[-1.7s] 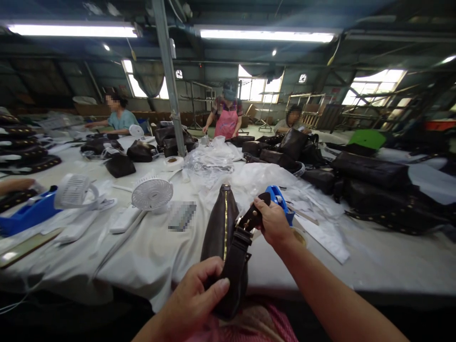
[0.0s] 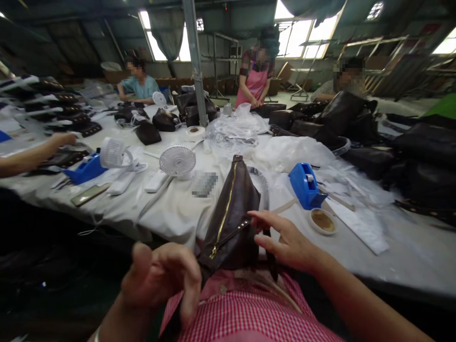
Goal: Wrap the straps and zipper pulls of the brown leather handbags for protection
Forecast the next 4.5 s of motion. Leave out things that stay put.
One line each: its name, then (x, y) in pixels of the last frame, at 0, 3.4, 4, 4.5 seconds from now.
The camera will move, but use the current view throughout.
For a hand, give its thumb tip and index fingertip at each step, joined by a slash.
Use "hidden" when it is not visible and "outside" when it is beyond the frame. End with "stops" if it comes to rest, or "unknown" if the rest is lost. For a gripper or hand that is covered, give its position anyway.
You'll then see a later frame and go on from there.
brown leather handbag with gold zipper and strap: (231, 214) (261, 193) (254, 205) (253, 209)
small piece of white tissue paper: hidden (283, 194) (271, 214) (284, 200)
left hand: (163, 257)/(203, 274) (265, 212)/(265, 223) (266, 225)/(266, 240) (267, 230)/(262, 252)
right hand: (257, 240)/(247, 217) (286, 175)/(284, 184) (268, 228)/(263, 233) (281, 194)/(289, 206)

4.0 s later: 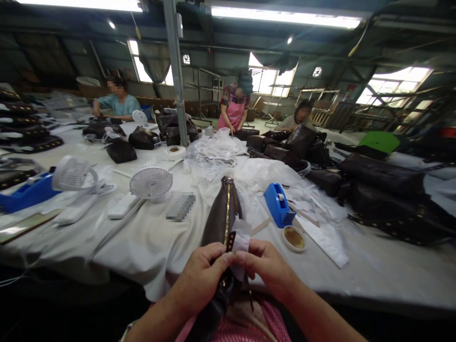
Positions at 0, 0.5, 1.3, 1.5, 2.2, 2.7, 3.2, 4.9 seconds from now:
small piece of white tissue paper: (241, 241) (253, 226) (242, 231) (243, 231) (240, 234) (236, 236) (231, 249) (211, 271)
left hand: (235, 254)/(236, 270) (236, 259)/(232, 286) (233, 258)/(228, 283) (232, 262)/(228, 286) (231, 261)/(227, 287) (229, 261)/(226, 284) (229, 278)/(234, 266) (212, 267)/(200, 274)
right hand: (237, 257)/(234, 263) (249, 220)/(259, 231) (244, 228)/(243, 239) (243, 234)/(242, 244) (240, 241)/(240, 249) (237, 243)/(236, 251) (230, 254)/(231, 257) (226, 256)/(229, 263)

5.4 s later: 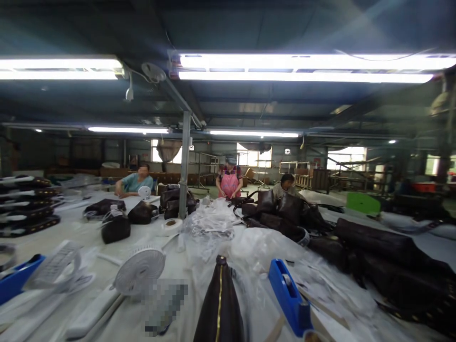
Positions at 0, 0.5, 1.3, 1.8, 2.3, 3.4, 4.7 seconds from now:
brown leather handbag with gold zipper and strap: (217, 338) (215, 335) (219, 338) (219, 337) (219, 340) (218, 339) outside

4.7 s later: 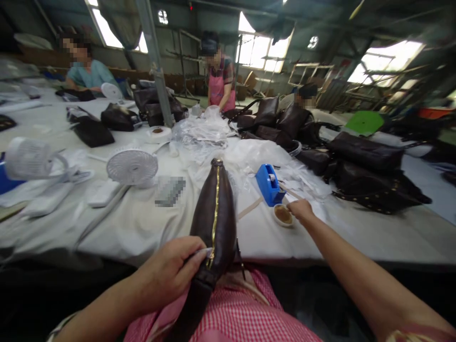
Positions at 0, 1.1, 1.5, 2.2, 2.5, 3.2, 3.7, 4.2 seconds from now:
brown leather handbag with gold zipper and strap: (214, 219) (211, 217) (212, 217) (210, 213) (207, 212) (205, 219) (213, 212) (215, 209)
small piece of white tissue paper: (207, 252) (207, 260) (208, 258) (206, 249) (200, 252) (188, 260) (193, 263) (198, 266)
small strip of clear tape: (286, 206) (213, 258) (214, 256) hidden hidden hidden hidden hidden
left hand: (208, 252)/(201, 270) (203, 265)/(198, 276) (206, 258)/(197, 275) (203, 251)/(201, 260) (199, 245)/(190, 261) (183, 273)/(179, 280) (194, 287)/(193, 281) (194, 287)/(197, 276)
right hand: (279, 197)/(281, 198) (213, 258)/(219, 273) (210, 260)/(214, 265) (200, 257)/(203, 248) (188, 256)/(191, 254) (214, 246)/(204, 235) (203, 255)/(167, 272) (205, 255)/(182, 249)

